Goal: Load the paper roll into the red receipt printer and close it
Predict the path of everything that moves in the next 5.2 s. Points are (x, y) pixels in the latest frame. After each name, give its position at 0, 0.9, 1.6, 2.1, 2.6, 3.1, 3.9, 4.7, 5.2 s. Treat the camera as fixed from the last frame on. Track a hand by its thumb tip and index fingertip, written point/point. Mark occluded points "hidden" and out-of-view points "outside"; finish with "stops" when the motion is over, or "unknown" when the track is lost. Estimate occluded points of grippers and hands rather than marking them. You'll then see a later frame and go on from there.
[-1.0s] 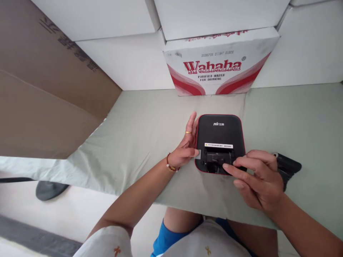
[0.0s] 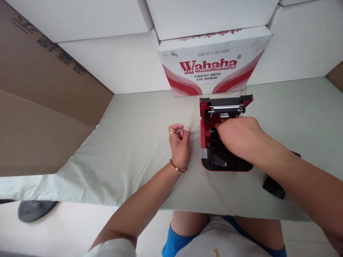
black paper roll with white core: (216, 137) (267, 169) (252, 178) stops
black paper roll with white core: (279, 178) hidden (282, 160) (255, 161) (219, 134) (218, 135) (224, 156) (224, 148) (224, 148)
left hand: (190, 126)/(183, 127) (190, 123)/(193, 132) (192, 134)/(191, 131) (187, 131)/(188, 129) (208, 166)/(216, 153) (226, 173)/(231, 165) (225, 169)/(232, 167) (204, 153)/(196, 124) (206, 150)/(193, 116)
right hand: (220, 134)/(219, 137) (265, 163)/(258, 154) (278, 158)/(274, 150) (256, 159)/(255, 143) (224, 134)/(220, 131) (259, 101)/(250, 101) (253, 147)/(235, 142) (250, 165)/(232, 148) (243, 179)/(228, 169)

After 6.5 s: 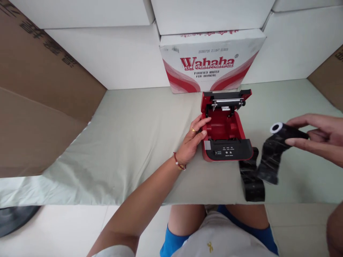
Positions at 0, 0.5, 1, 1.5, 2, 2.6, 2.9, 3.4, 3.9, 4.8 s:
black paper roll with white core: (250, 166) (250, 159) (236, 132) (220, 128) (219, 130) (225, 145) (229, 148) (229, 148) (229, 148) (221, 132)
left hand: (204, 132)/(209, 119) (204, 132)/(206, 118) (196, 132)/(193, 117) (229, 167)/(231, 152) (226, 166)/(240, 161) (230, 162)/(246, 162) (229, 171)/(239, 153) (207, 144)/(212, 127) (211, 149)/(198, 109) (207, 132)/(203, 114)

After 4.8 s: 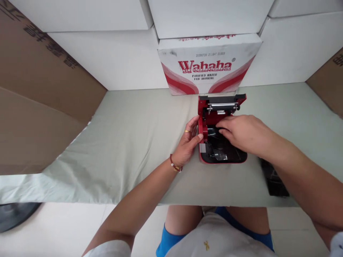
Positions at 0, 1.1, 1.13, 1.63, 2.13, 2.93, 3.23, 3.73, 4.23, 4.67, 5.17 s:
black paper roll with white core: (217, 134) (250, 169) (250, 169) stops
black paper roll with white core: (274, 175) (274, 175) (274, 175) (266, 153) (258, 162) (215, 134) (215, 134) (223, 152) (223, 147) stops
left hand: (202, 134)/(199, 116) (202, 134)/(200, 118) (202, 134)/(200, 118) (202, 134)/(200, 119) (197, 137)/(193, 122) (221, 167)/(231, 159) (221, 167)/(232, 162) (220, 162)/(227, 163) (195, 143)/(204, 125) (205, 149)/(196, 120) (208, 148)/(195, 110)
right hand: (222, 129)/(217, 131) (253, 165)/(247, 159) (253, 164)/(248, 158) (265, 153)/(258, 147) (255, 157)/(249, 145) (225, 120)/(221, 122) (246, 94)/(239, 86) (243, 139)/(231, 136) (243, 140)/(231, 138) (248, 172)/(228, 159) (238, 164)/(229, 160)

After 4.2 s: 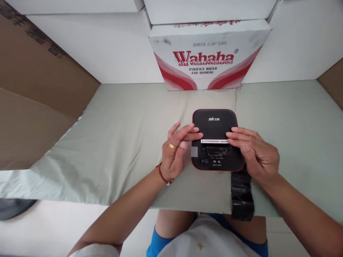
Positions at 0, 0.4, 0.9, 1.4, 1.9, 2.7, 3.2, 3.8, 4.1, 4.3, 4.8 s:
black paper roll with white core: (241, 182) (241, 182) (241, 182) (241, 182) (241, 182) (244, 173) (245, 158) (214, 130) (211, 134) (211, 134) (218, 156)
black paper roll with white core: (218, 151) (218, 151) (218, 151) (218, 151) (209, 135) (279, 164) stops
left hand: (187, 147)/(197, 127) (198, 153)/(189, 120) (202, 153)/(190, 108) (197, 133)/(202, 117) (197, 134)/(197, 113) (196, 133)/(196, 116) (183, 130)/(186, 120) (216, 176)/(220, 167) (213, 168)/(221, 168) (213, 169)/(221, 165) (212, 166)/(220, 169)
right hand: (241, 146)/(227, 142) (244, 184)/(223, 166) (234, 172)/(223, 168) (221, 130)/(215, 134) (217, 133)/(213, 130) (253, 165)/(246, 160) (241, 151)/(234, 139) (216, 128)/(211, 122) (229, 117)/(225, 121) (253, 94)/(245, 87) (244, 146)/(222, 139)

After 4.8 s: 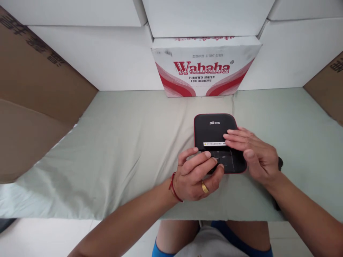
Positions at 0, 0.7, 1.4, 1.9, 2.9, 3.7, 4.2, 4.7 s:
black paper roll with white core: (221, 160) (224, 162) (224, 162) (224, 162) (212, 132) (244, 187) stops
black paper roll with white core: (279, 164) (279, 164) (279, 164) (279, 164) (279, 164) (279, 164) (272, 168) (242, 153)
left hand: (215, 170)/(223, 172) (197, 153)/(200, 138) (200, 154)/(191, 115) unknown
right hand: (245, 148)/(224, 143) (242, 151)/(224, 146) (232, 180)/(221, 171) (226, 137)/(223, 145) (217, 129)/(214, 125) (260, 162)/(253, 151) (266, 165)/(259, 156) (245, 162)/(233, 147)

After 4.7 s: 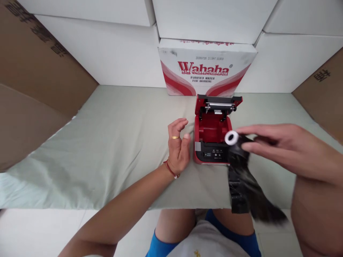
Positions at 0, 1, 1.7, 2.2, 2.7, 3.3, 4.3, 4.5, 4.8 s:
black paper roll with white core: (238, 191) (238, 191) (238, 191) (238, 191) (238, 191) (238, 191) (238, 191) (238, 191) (238, 170)
black paper roll with white core: (239, 141) (220, 150) (220, 150) (220, 150) (220, 150) (220, 150) (269, 140) (261, 156) (261, 176)
left hand: (187, 136)/(189, 122) (218, 163)/(224, 161) (212, 163)/(218, 151) (201, 149)/(200, 127) (203, 147)/(195, 108) (200, 146)/(200, 115) (198, 132)/(202, 118) (197, 132)/(198, 115) (197, 131)/(198, 117)

